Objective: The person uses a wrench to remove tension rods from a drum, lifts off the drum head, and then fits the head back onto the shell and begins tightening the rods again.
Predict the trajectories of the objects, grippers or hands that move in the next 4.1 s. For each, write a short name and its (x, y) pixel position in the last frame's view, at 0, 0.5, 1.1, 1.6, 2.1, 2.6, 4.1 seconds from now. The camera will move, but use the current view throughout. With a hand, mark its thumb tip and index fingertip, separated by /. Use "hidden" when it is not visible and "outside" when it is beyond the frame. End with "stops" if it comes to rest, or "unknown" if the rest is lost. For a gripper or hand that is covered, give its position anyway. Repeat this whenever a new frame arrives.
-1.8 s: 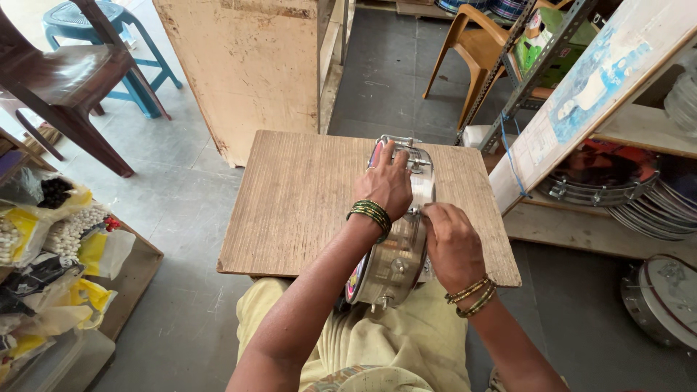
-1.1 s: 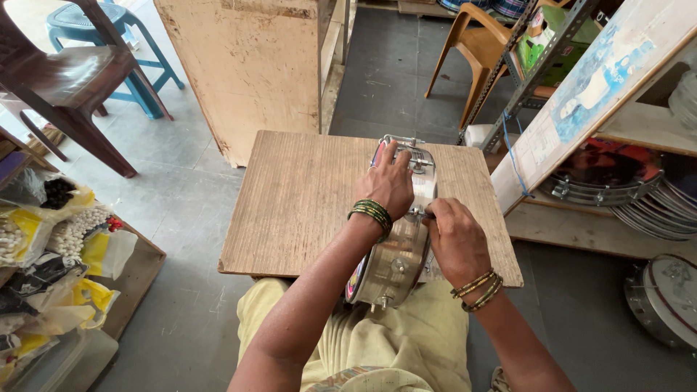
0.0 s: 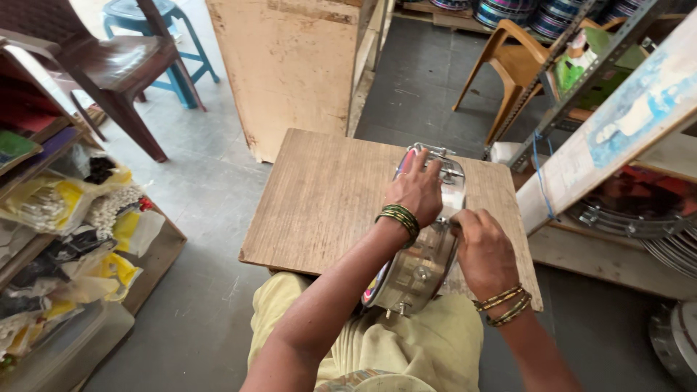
metal snare drum: (417, 236) (418, 235) (421, 233) (413, 223) (415, 224) (420, 224) (427, 226)
steel tension rod: (442, 221) (443, 219) (443, 222) (432, 197) (433, 196) (434, 195) (493, 216)
left hand: (438, 182)/(436, 164) (440, 181)/(438, 161) (443, 177)/(439, 157) (431, 203)/(423, 192) (425, 197)/(416, 188) (424, 196)/(418, 189) (422, 182)/(418, 165)
right hand: (462, 229)/(456, 218) (459, 229)/(455, 220) (457, 227)/(455, 218) (447, 208)/(449, 195) (453, 201)/(451, 190) (451, 201)/(449, 188) (492, 207)/(503, 200)

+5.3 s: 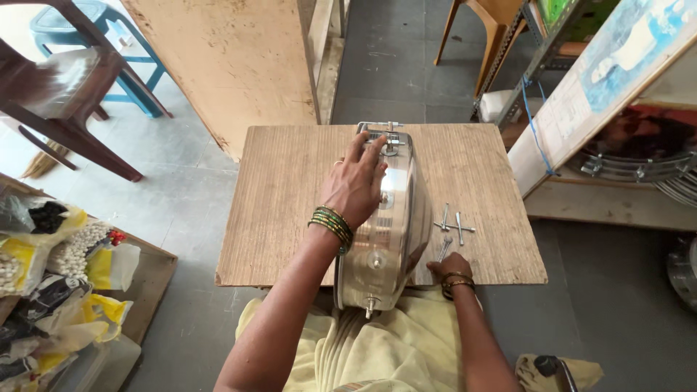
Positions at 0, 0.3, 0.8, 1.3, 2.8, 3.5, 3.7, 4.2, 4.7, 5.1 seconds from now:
metal snare drum: (383, 220) (379, 228) (384, 250) (381, 268) (375, 237) (386, 240) (383, 240) (382, 235) (387, 235) (387, 237)
steel wrench: (444, 250) (434, 251) hidden hidden (470, 247) (460, 222) (440, 211) (413, 197) (414, 209) (408, 262)
left hand: (382, 164)/(381, 133) (375, 183)/(372, 147) (382, 206)/(381, 193) (383, 238)/(372, 233) (372, 175)/(378, 162) (383, 190)/(381, 153) (382, 192)/(378, 154) (382, 191)/(378, 153) (379, 179)/(379, 152) (378, 174)/(383, 161)
right hand: (427, 265)/(447, 268) (427, 265)/(441, 271) (427, 269)/(419, 269) (400, 282)/(383, 278) (483, 262)/(482, 262) (480, 193)/(478, 178) (452, 178)/(451, 168) (416, 163)/(419, 157) (413, 190)/(415, 178) (401, 305)/(401, 309)

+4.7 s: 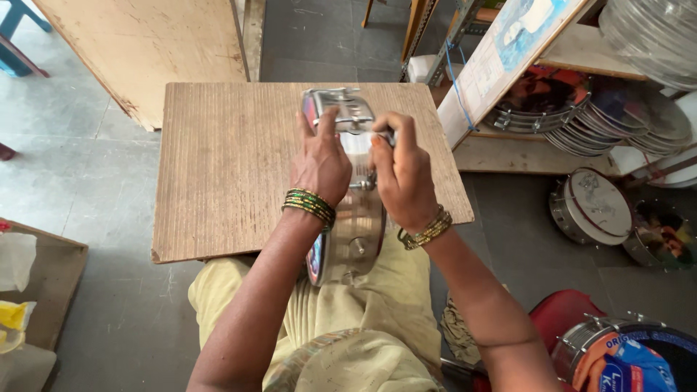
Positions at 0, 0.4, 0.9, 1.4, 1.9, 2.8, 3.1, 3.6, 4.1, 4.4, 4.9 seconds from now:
metal snare drum: (346, 191) (346, 193) (350, 197) (344, 192) (353, 194) (356, 191) (359, 197) (361, 200) (360, 197) (362, 198) (355, 190)
steel wrench: (380, 156) (373, 214) (399, 152) (367, 156) (417, 181) (380, 218) (424, 165) (396, 169) (424, 178) (396, 166) (376, 215)
left hand: (335, 134)/(333, 105) (333, 128)/(337, 115) (334, 137)/(339, 118) (333, 130)/(337, 113) (340, 131)/(345, 116) (352, 128)/(359, 116) (356, 137)/(363, 119) (360, 138)/(368, 123) (359, 137)/(367, 120) (360, 139)/(368, 121) (349, 129)/(356, 113)
right hand: (377, 138)/(379, 125) (369, 254)/(372, 255) (404, 117)/(401, 115) (368, 136)/(366, 130) (428, 181)/(428, 181) (375, 254)/(370, 262) (444, 139)/(442, 135) (397, 137)/(394, 136) (446, 163)/(443, 159) (401, 127)/(397, 130) (363, 251)/(362, 256)

